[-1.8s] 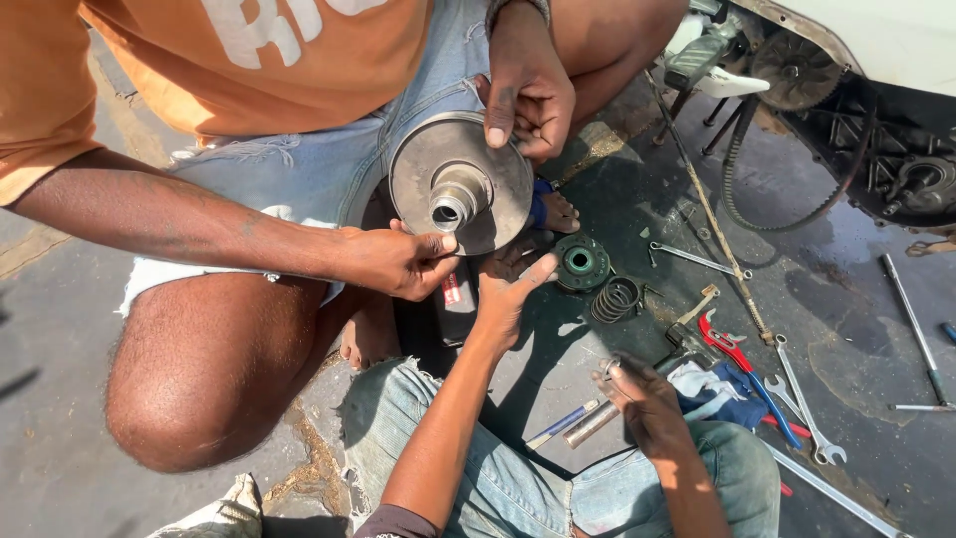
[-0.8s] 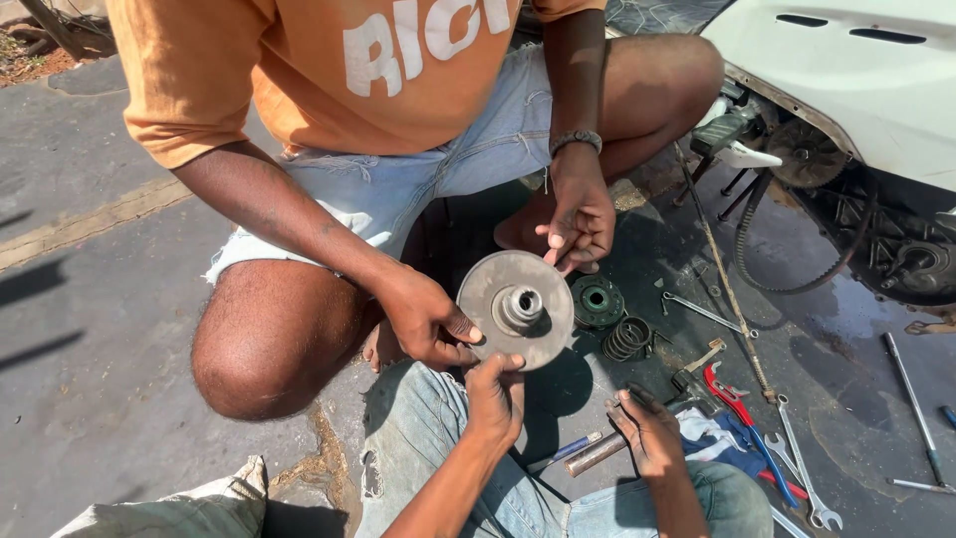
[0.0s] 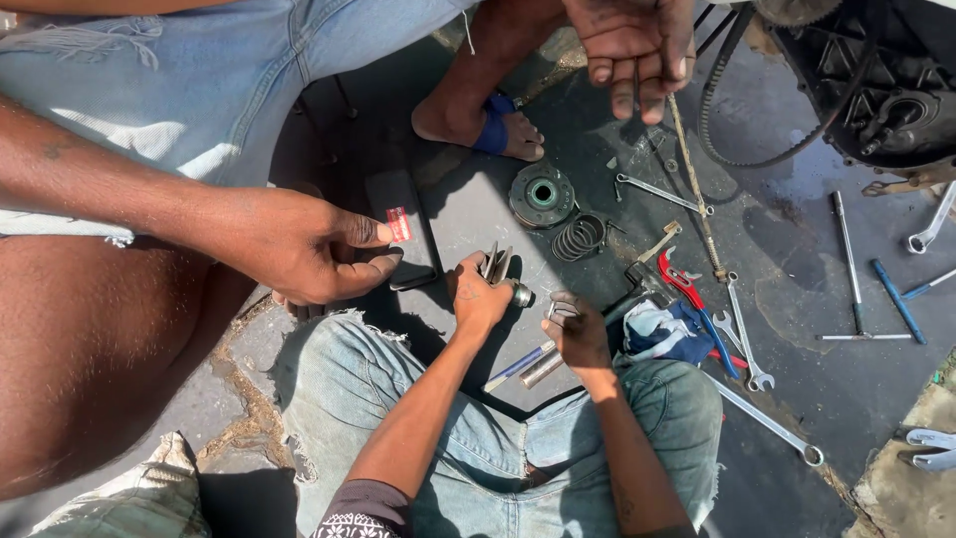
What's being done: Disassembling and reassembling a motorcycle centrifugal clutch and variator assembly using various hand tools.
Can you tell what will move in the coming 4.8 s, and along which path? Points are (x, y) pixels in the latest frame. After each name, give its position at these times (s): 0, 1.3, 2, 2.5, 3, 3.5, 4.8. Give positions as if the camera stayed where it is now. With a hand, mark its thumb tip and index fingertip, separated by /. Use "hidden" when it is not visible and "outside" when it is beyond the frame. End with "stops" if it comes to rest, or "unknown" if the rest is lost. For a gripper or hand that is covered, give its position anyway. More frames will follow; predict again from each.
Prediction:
large metal hex nut: (563, 311) (545, 299) stops
left hand: (513, 280)/(490, 268) (522, 271)/(499, 266) (529, 284)/(502, 267) (533, 293)/(502, 263) stops
right hand: (544, 323)/(553, 296) (534, 317)/(538, 285) (539, 307)/(538, 287) (539, 309)/(539, 302) (540, 308)/(549, 318) (539, 309)/(542, 294) (541, 302)/(538, 287)

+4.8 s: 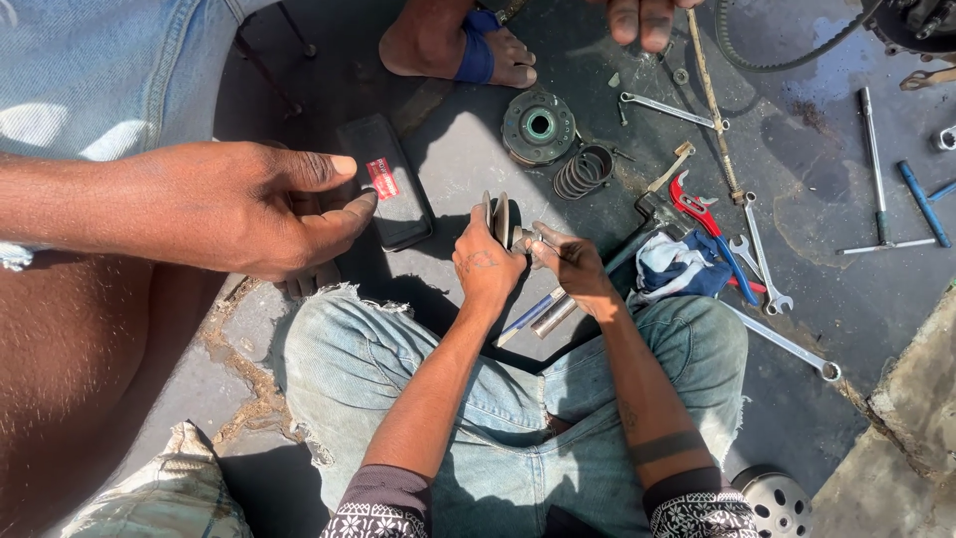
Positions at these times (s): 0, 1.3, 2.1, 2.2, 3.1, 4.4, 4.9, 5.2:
left hand: (523, 247)/(489, 211) (524, 244)/(492, 213) (528, 242)/(493, 212) (528, 242)/(495, 212) (527, 241)/(495, 215) (530, 242)/(498, 214) (527, 227)/(495, 217) (527, 231)/(490, 198)
right hand: (534, 247)/(530, 230) (544, 240)/(533, 244) (528, 260)/(535, 229) (529, 258)/(535, 229) (531, 257)/(535, 228) (552, 226)/(529, 233) (541, 225)/(537, 231) (533, 225)/(530, 223)

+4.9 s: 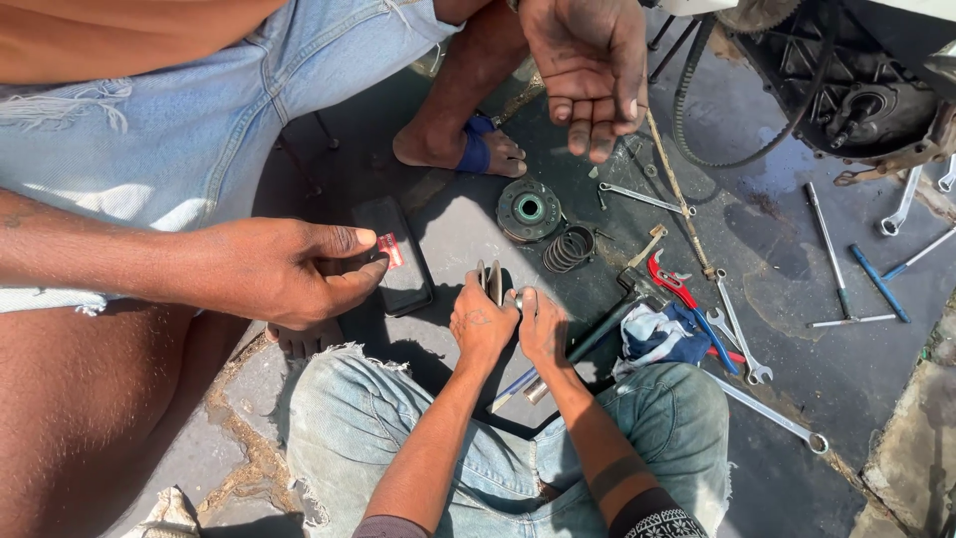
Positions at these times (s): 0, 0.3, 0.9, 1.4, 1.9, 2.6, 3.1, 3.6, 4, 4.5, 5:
round metal clutch pulley with shaft: (494, 285) (496, 284) (495, 287) (494, 284) (494, 282) (498, 282) (496, 283) (505, 295) (512, 307) (518, 312) (516, 303)
large metal hex nut: (520, 300) (519, 300) (516, 299) (514, 299) (512, 295) (522, 297) (516, 292) (530, 281) (496, 269) stops
red pliers with blue handles: (690, 302) (690, 302) (690, 302) (690, 302) (690, 302) (690, 302) (690, 302) (690, 302) (690, 302) (707, 314) (846, 408)
left hand: (514, 292)/(484, 283) (514, 296)/(479, 266) (510, 298)/(477, 263) (510, 299)/(480, 270) (513, 292)/(480, 261) (513, 295)/(486, 273) (506, 299)/(486, 265) (494, 276)/(482, 294) (498, 286)/(475, 277) (520, 341)/(506, 290) (517, 343)/(503, 265)
right hand: (527, 290)/(524, 297) (520, 291)/(518, 289) (523, 278)/(516, 306) (515, 294)/(516, 279) (522, 278)/(516, 298) (516, 290)/(519, 280) (526, 274)/(520, 295) (577, 252)/(565, 267) (699, 311)/(715, 303) (703, 325)/(713, 342) (820, 408)/(814, 406)

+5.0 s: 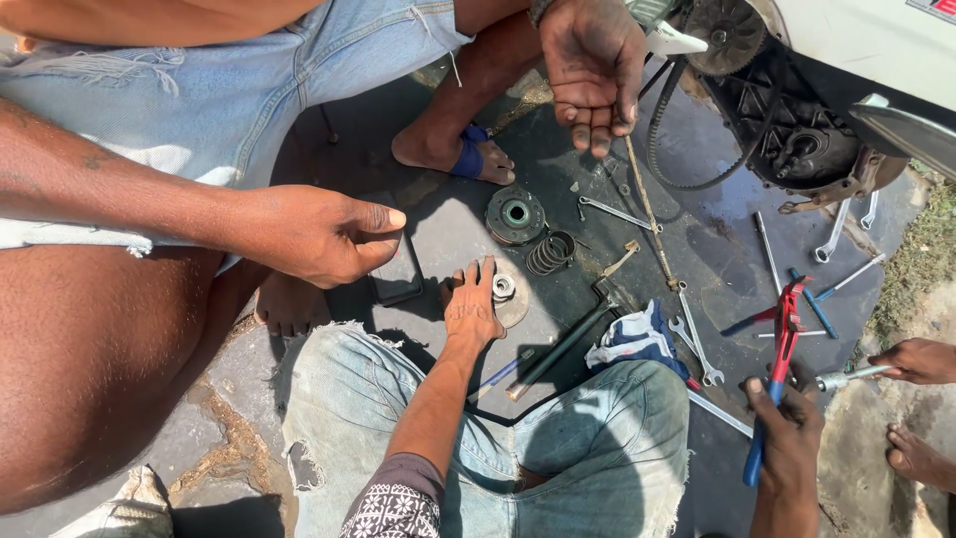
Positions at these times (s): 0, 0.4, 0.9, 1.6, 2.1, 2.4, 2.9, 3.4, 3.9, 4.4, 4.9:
round metal clutch pulley with shaft: (497, 293) (476, 265) stops
red pliers with blue handles: (781, 359) (670, 369) (519, 308) (505, 280) (503, 273) (502, 275) (503, 276) (505, 285) (514, 289) (504, 283) (487, 281)
left hand: (496, 331)/(488, 256) (569, 323)/(571, 317) (538, 301)/(557, 318) (497, 288)/(498, 299) (494, 283)/(502, 294) (495, 285)/(504, 296) (493, 285)/(507, 297) (493, 291)/(507, 302) (480, 298)/(497, 307) (489, 291)/(498, 298) (503, 330)/(484, 302)
right hand: (760, 386)/(756, 385) (627, 402)/(630, 393) (562, 343)/(585, 281) (555, 300)/(562, 294) (545, 291)/(554, 284) (544, 293)/(555, 285) (508, 339)/(548, 290) (510, 354)/(568, 296) (506, 398)/(543, 333) (530, 334)/(554, 302) (536, 293)/(541, 283)

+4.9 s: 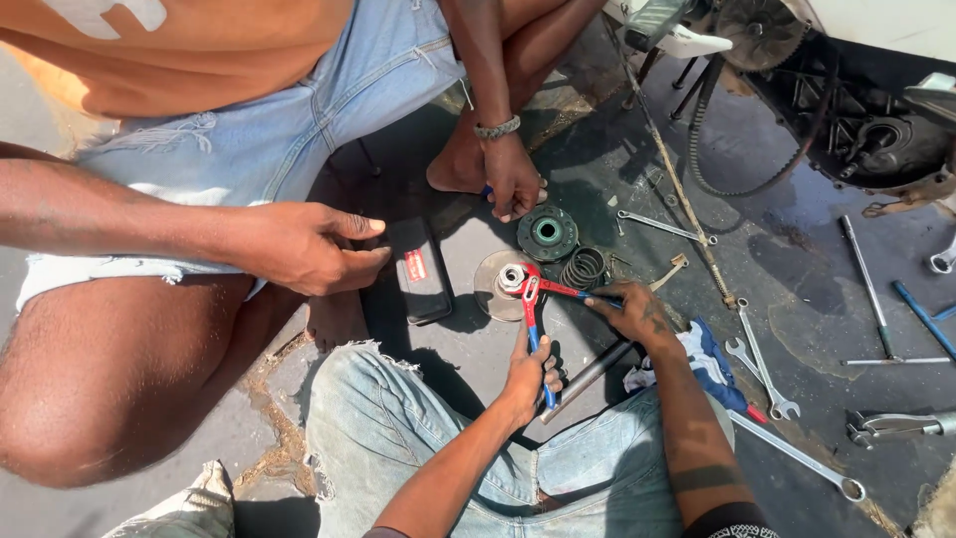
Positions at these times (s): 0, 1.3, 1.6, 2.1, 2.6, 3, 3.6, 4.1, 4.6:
left hand: (552, 345)/(533, 317) (542, 339)/(535, 322) (542, 341)/(534, 327) (554, 351)/(536, 333) (550, 354)/(531, 335) (536, 352)/(521, 334) (533, 349)/(517, 327) (541, 346)/(525, 324) (547, 351)/(533, 331)
right hand: (588, 307)/(594, 296) (594, 305)/(600, 293) (594, 308)/(600, 296) (589, 313)/(601, 296) (585, 323)/(598, 307) (577, 317)/(593, 300) (571, 317)/(583, 309) (579, 320)/(588, 311) (583, 317)/(594, 310)

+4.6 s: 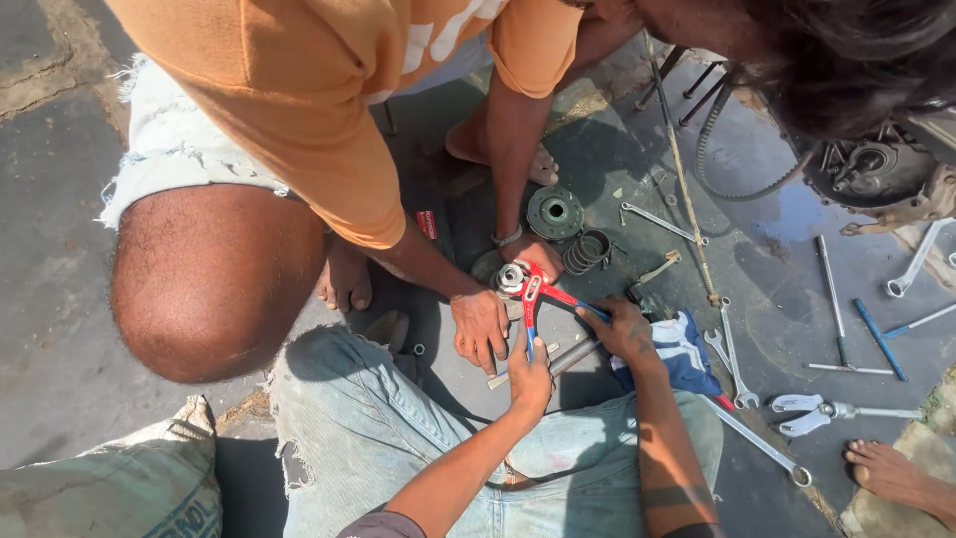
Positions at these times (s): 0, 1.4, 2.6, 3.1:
round metal clutch pulley with shaft: (505, 282) (505, 282) (505, 282) (492, 306)
large metal hex nut: (511, 276) (511, 276) (511, 276) (482, 291)
red pliers with blue handles: (533, 294) (539, 285) (591, 324) (606, 346)
left hand: (540, 338)/(528, 316) (553, 323)/(531, 303) (558, 341)/(558, 324) (510, 323)/(466, 259)
right hand: (579, 310)/(589, 305) (576, 306)/(582, 300) (582, 335)/(570, 338) (606, 325)/(604, 329)

